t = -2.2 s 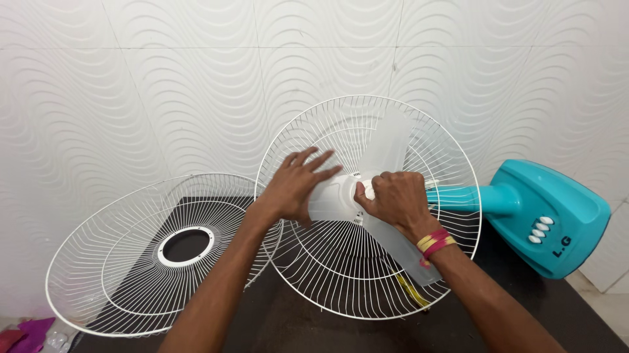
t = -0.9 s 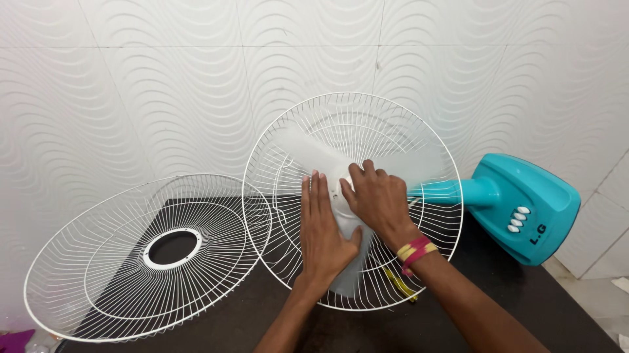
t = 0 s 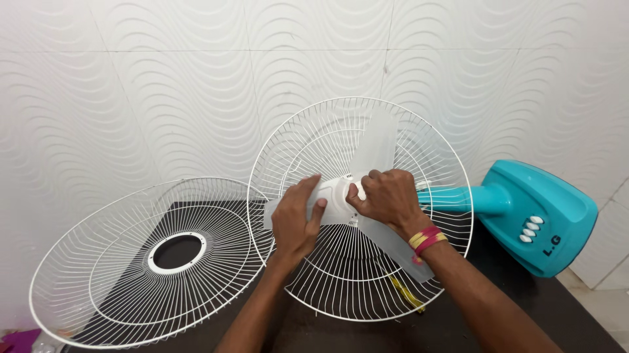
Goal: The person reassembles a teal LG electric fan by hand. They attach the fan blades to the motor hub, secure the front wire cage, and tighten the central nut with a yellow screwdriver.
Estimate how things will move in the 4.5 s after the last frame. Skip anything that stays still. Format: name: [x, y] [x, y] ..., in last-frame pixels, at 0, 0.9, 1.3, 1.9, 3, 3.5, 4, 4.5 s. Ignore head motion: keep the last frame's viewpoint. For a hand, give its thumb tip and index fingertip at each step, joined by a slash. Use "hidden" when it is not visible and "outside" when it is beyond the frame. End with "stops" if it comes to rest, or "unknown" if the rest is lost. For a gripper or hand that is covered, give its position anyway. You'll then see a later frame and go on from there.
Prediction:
translucent three-blade fan rotor: [354, 198] [357, 191] [358, 190] [360, 185] [359, 194] [361, 195] [363, 195] [360, 199]
left hand: [323, 197]/[317, 177] [344, 140]/[330, 115] [350, 115]/[329, 87] [353, 172]/[328, 155] [374, 190]/[349, 194] [374, 189]/[350, 195] [375, 193]/[348, 196] [322, 237]/[303, 219]
right hand: [352, 186]/[375, 195] [355, 189]/[376, 193] [354, 189]/[375, 193] [347, 189]/[378, 192] [420, 199]/[398, 157] [398, 228]/[413, 181] [381, 248]/[416, 216] [402, 251]/[427, 229]

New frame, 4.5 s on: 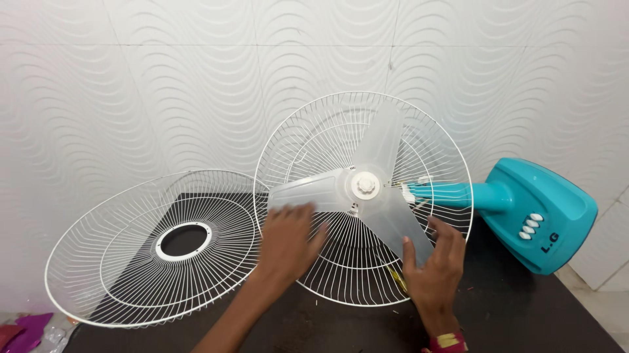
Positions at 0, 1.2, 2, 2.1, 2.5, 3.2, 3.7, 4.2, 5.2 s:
white wire front cage: [184, 241] [59, 157] [371, 165] [380, 169] [391, 172] [374, 179] [370, 182] stops
left hand: [327, 224]/[309, 206] [72, 291]/[59, 296] [202, 235]/[216, 228] [219, 227]/[232, 227] [259, 207]/[256, 188] [277, 212]/[255, 199] [277, 213]/[253, 203] [277, 215]/[257, 203] [280, 219]/[255, 205]
right hand: [405, 240]/[431, 218] [385, 250]/[395, 231] [475, 250]/[479, 215] [485, 251]/[491, 217] [489, 251]/[511, 224] [463, 230]/[480, 223] [454, 230]/[467, 221] [454, 231]/[468, 222] [458, 232]/[472, 224]

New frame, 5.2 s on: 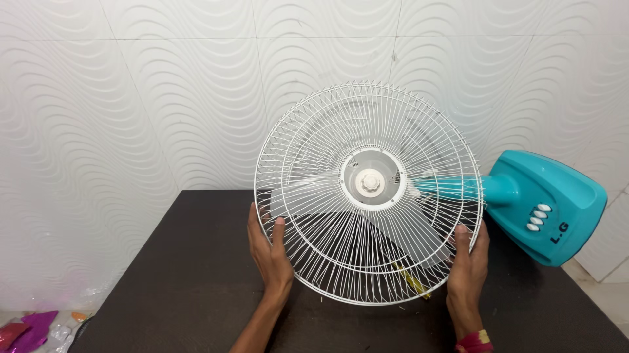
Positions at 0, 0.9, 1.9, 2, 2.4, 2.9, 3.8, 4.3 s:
translucent three-blade fan rotor: [370, 185] [370, 185] [373, 170] [371, 171] [366, 170] [358, 161] [373, 187] [364, 188]
white wire front cage: [372, 180] [372, 178] [374, 167] [372, 168] [366, 165] [359, 159] [375, 180] [367, 181]
teal LG fan body with rear cage: [519, 197] [519, 197] [521, 192] [522, 193] [522, 196] [512, 186] [514, 192] [510, 199]
white plastic central nut: [371, 181] [371, 181] [374, 162] [372, 163] [366, 162] [359, 150] [375, 183] [365, 185]
left hand: [280, 217]/[254, 204] [276, 217]/[272, 215] [260, 219]/[261, 199] [259, 221]/[254, 202] [244, 226]/[246, 207] [238, 216]/[249, 199] [237, 230]/[258, 217] [245, 217]/[267, 207]
right hand: [461, 226]/[475, 218] [460, 226]/[476, 221] [489, 231]/[492, 206] [498, 232]/[494, 203] [504, 210]/[488, 190] [488, 204]/[480, 183] [483, 233]/[489, 211] [468, 234]/[475, 212]

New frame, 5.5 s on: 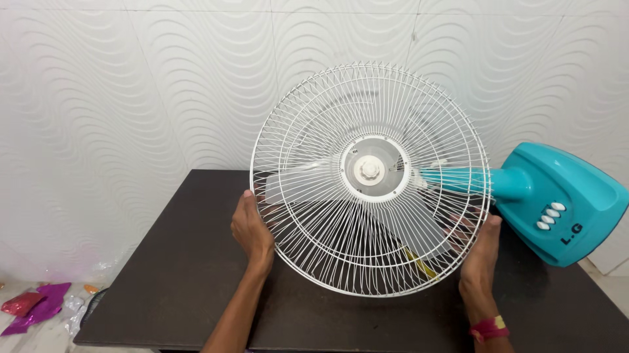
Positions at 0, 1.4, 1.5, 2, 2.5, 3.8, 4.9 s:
left hand: [245, 194]/[263, 195] [270, 192]/[250, 171] [270, 193]/[249, 174] [266, 199]/[248, 176] [264, 198]/[252, 182] [260, 203]/[266, 209] [243, 203]/[256, 198]
right hand: [499, 218]/[475, 206] [477, 202]/[488, 186] [477, 197]/[486, 181] [485, 203]/[488, 187] [495, 209]/[481, 199] [457, 193]/[490, 170] [490, 209]/[488, 205]

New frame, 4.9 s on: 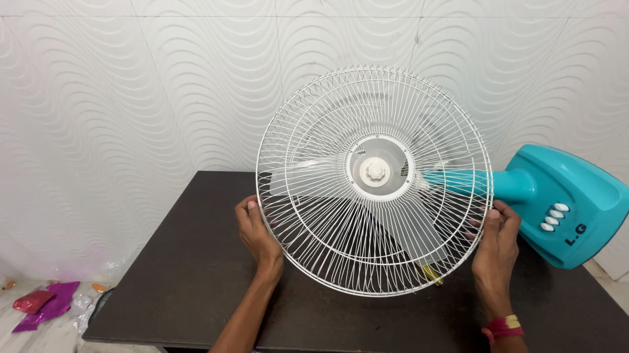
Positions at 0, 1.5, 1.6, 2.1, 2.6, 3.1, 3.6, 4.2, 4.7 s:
yellow screwdriver: [430, 274] [430, 274] [430, 274] [430, 273] [529, 271] [450, 164] [402, 170] [406, 160] [403, 169]
left hand: [248, 204]/[260, 199] [260, 218]/[258, 195] [260, 217]/[257, 194] [258, 204]/[255, 194] [263, 203]/[254, 192] [276, 205]/[251, 186] [292, 209]/[257, 181] stops
right hand: [495, 210]/[493, 206] [499, 227]/[504, 211] [495, 240]/[498, 222] [432, 284]/[441, 260] [547, 260]/[552, 255] [464, 159]/[467, 143] [404, 173]/[407, 161] [395, 166]/[402, 152] [410, 165]/[401, 152]

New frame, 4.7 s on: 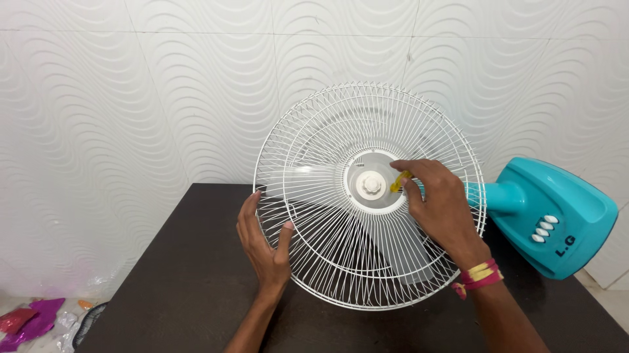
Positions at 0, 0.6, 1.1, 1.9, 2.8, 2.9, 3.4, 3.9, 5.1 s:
yellow screwdriver: [400, 182] [393, 194] [387, 203] [385, 202] [397, 176] [396, 173] [392, 162] [396, 172] [414, 188]
right hand: [405, 177]/[397, 165] [386, 194]/[395, 178] [384, 209]/[381, 196] [381, 207]/[376, 189] [403, 172]/[402, 148] [405, 169]/[402, 144] [392, 161]/[388, 144] [394, 163]/[389, 153] [411, 179]/[419, 173]

